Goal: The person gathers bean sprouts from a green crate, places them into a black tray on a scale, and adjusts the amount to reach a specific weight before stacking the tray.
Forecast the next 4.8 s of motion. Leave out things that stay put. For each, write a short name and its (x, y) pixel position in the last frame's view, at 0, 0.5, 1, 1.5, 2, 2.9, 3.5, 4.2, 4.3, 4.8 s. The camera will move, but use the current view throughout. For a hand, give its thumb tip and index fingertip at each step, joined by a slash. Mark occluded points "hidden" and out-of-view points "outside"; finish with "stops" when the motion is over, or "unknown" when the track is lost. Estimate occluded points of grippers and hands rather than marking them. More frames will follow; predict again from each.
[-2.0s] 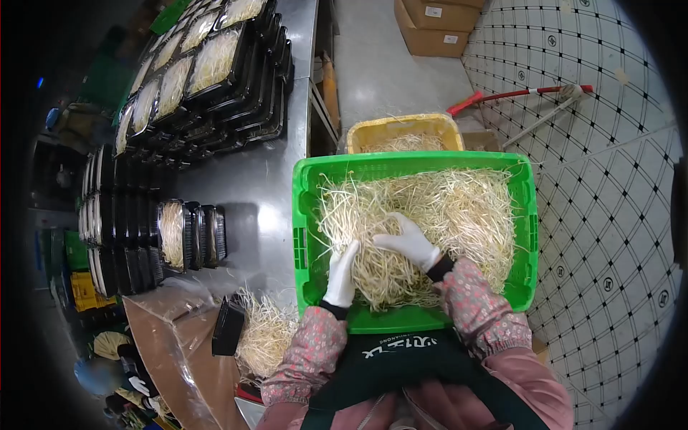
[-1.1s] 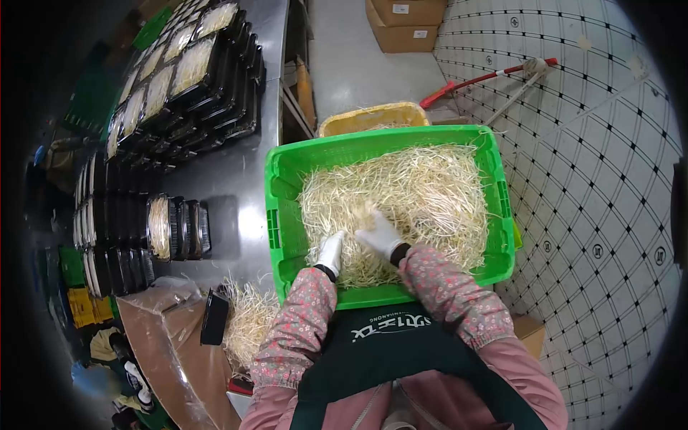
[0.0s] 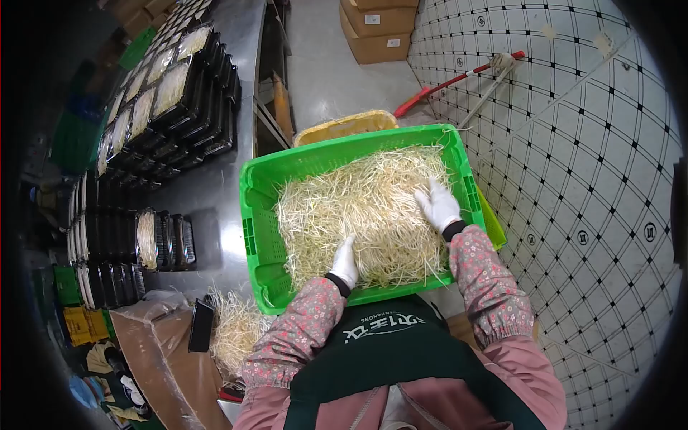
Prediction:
bunch of bean sprouts: hidden (361, 211) (369, 212) (373, 206) (398, 209) (404, 187) (383, 228) (404, 219) (400, 231) (409, 213)
left hand: (363, 250)/(360, 235) (393, 250)/(399, 254) (357, 238)/(351, 186) (355, 234)/(342, 221) (400, 237)/(403, 183) (380, 234)/(389, 206) (373, 247)/(364, 239) (184, 341)/(178, 350) (178, 352)/(181, 367) (196, 349)/(190, 348)
right hand: (416, 195)/(431, 180) (371, 212)/(369, 180) (398, 233)/(370, 179) (392, 196)/(385, 179) (409, 216)/(391, 164) (427, 169)/(426, 154) (391, 249)/(391, 196) (402, 237)/(396, 187) (399, 246)/(393, 201) (413, 237)/(402, 193)

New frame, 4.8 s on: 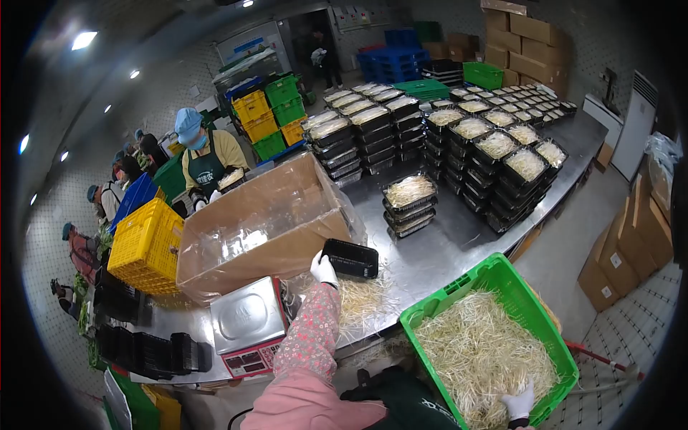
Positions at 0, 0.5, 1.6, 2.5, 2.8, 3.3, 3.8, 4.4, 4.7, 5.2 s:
black plastic tray: (350, 259) (386, 267) (243, 311) stops
bunch of bean sprouts: (512, 387) (532, 343) (259, 306) stops
left hand: (325, 255)/(323, 249) (366, 263)/(355, 246) (227, 319)/(214, 302) (237, 314)/(231, 302) (238, 315)/(231, 302) (195, 319)/(192, 310) (239, 316)/(228, 301) (226, 315)/(218, 300) (195, 320)/(191, 310) (234, 316)/(229, 303)
right hand: (501, 399)/(527, 374) (524, 367)/(556, 329) (235, 324)/(230, 306) (262, 306)/(265, 304) (272, 280)/(274, 276) (280, 299)/(280, 258) (260, 304)/(262, 303) (293, 275)/(299, 268) (306, 290)/(300, 258) (245, 302)/(246, 296)

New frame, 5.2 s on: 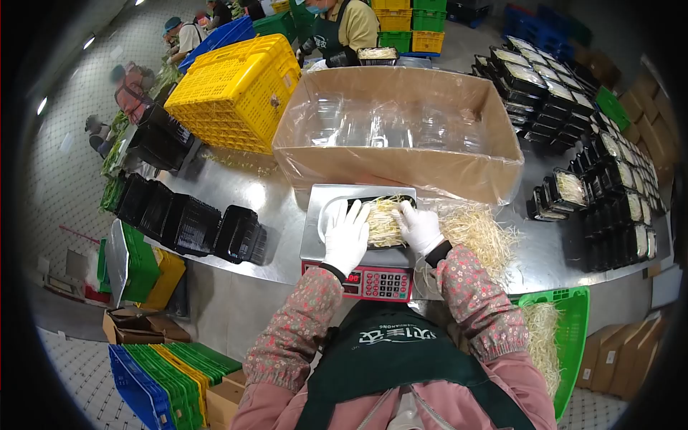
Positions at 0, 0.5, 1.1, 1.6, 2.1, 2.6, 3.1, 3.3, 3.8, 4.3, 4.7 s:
left hand: (366, 226)/(366, 206) (352, 222)/(351, 201) (310, 211)/(310, 196) (363, 220)/(357, 195) (361, 223)/(357, 200) (381, 224)/(379, 207) (382, 221)/(379, 204) (380, 222)/(375, 201) (389, 232)/(383, 206) (373, 216)/(369, 194) (390, 219)/(388, 203)
right hand: (395, 215)/(400, 210) (455, 191)/(459, 191) (484, 179)/(482, 181) (382, 204)/(389, 203) (463, 211)/(472, 205) (377, 237)/(383, 206) (393, 240)/(382, 204) (400, 238)/(389, 194) (416, 229)/(421, 227) (477, 222)/(481, 207) (374, 217)/(393, 195)

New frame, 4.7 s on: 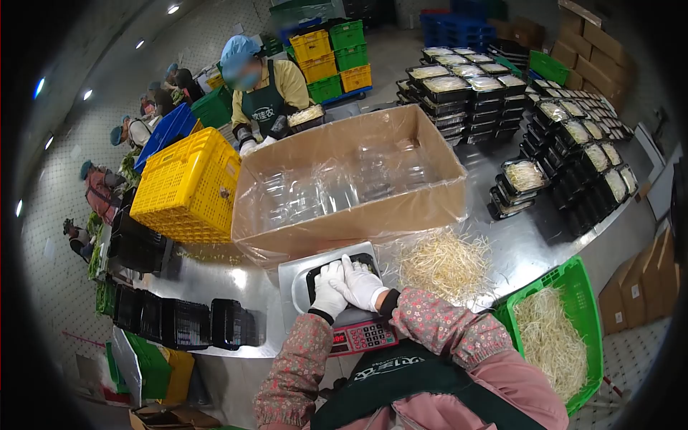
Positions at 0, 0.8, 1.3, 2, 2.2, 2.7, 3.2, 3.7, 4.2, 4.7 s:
clear plastic lid: hidden (387, 166) (387, 166) (391, 164) (371, 164) (401, 163) (338, 289) (343, 285) stops
left hand: (352, 280)/(345, 265) (352, 275)/(349, 263) (353, 279)/(349, 267) (352, 277)/(348, 265) (352, 279)/(347, 266) (339, 279)/(334, 268) (306, 307)/(309, 293) (309, 280)/(306, 273) (312, 287)/(310, 281) (317, 311)/(316, 311)
right hand: (334, 284)/(348, 257) (373, 186)/(366, 179) (375, 198)/(369, 173) (368, 170)/(365, 160) (384, 156)/(382, 141) (431, 151)/(429, 146) (389, 290)/(387, 249) (364, 262)/(373, 256) (363, 262)/(368, 261) (373, 290)/(380, 288)

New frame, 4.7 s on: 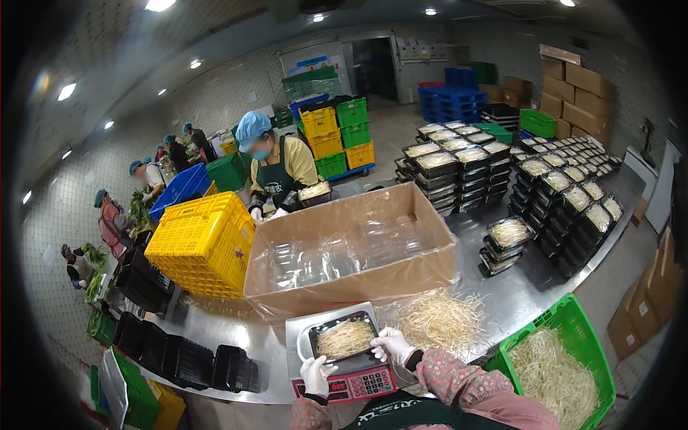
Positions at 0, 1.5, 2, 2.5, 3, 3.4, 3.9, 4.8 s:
black plastic tray: (344, 336) (510, 223) stops
bunch of bean sprouts: (344, 338) (510, 221) stops
clear plastic lid: (344, 335) (510, 219) stops
black plastic tray: (230, 368) (230, 368) (230, 368) (230, 369) (216, 333) (327, 280) (436, 293) (436, 294)
left hand: (320, 358)/(320, 358) (361, 346)/(365, 345) (239, 368)/(223, 365) (243, 379)/(239, 380) (226, 349)/(224, 357) (327, 306)/(326, 299) (431, 311)/(435, 296) (543, 354)/(543, 336)
right hand: (372, 340)/(379, 339) (520, 222)/(524, 226) (519, 269)/(516, 268) (407, 311)/(404, 308) (301, 363)/(296, 340) (373, 357)/(378, 334) (490, 405)/(493, 394) (575, 391)/(580, 381)

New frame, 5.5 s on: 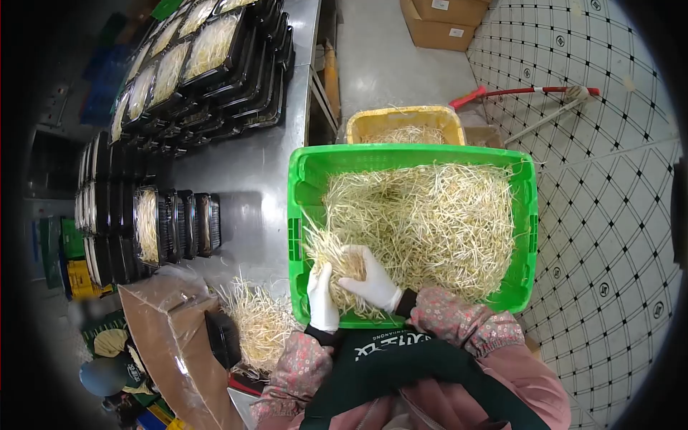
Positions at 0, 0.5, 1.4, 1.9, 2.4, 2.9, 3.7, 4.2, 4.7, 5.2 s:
bunch of bean sprouts: (334, 256) (363, 252) (350, 211) (348, 219) (349, 217) (375, 274) (373, 252) (379, 236) (387, 221) (368, 229)
left hand: (327, 264)/(329, 253) (348, 254)/(348, 255) (350, 268)/(327, 248) (356, 234)/(354, 229) (344, 221)/(331, 209) (371, 294)/(355, 253) (356, 277)/(345, 268) (379, 276)/(374, 238) (365, 242)/(363, 227) (362, 259)/(338, 235)
right hand: (343, 277)/(346, 250) (377, 256)/(379, 231) (356, 208)/(356, 182) (355, 233)/(359, 225) (347, 207)/(351, 191) (393, 286)/(377, 250) (403, 237)/(395, 228) (396, 244)/(375, 206) (420, 194)/(418, 192) (369, 207)/(363, 192)

